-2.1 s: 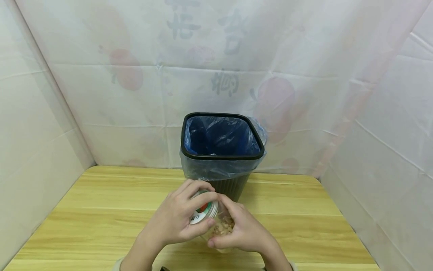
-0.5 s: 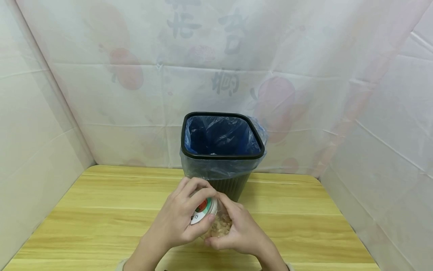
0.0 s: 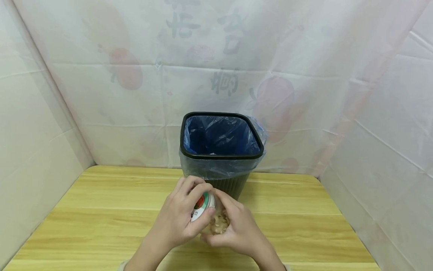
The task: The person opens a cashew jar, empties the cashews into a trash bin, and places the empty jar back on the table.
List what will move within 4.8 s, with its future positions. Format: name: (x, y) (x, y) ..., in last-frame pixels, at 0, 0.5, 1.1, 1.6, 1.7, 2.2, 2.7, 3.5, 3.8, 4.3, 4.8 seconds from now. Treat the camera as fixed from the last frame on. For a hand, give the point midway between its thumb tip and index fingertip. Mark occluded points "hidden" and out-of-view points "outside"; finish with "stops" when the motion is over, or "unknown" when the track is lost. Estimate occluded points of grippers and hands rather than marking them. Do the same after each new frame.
left hand: (220, 200) (221, 209) (219, 213) (219, 209) (219, 208) (218, 213) (216, 215) (217, 213) (217, 213) (219, 218) (219, 219)

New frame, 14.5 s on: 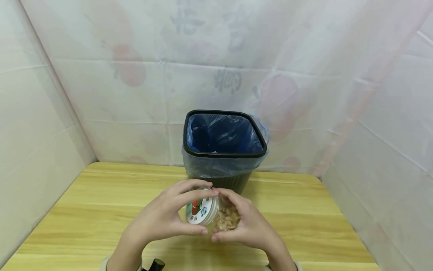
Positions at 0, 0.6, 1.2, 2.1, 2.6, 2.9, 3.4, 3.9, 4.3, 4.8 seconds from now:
left hand: (218, 215) (218, 211) (219, 210) (218, 221) (218, 218) (219, 217) (220, 216) (220, 214) (219, 216) (217, 225)

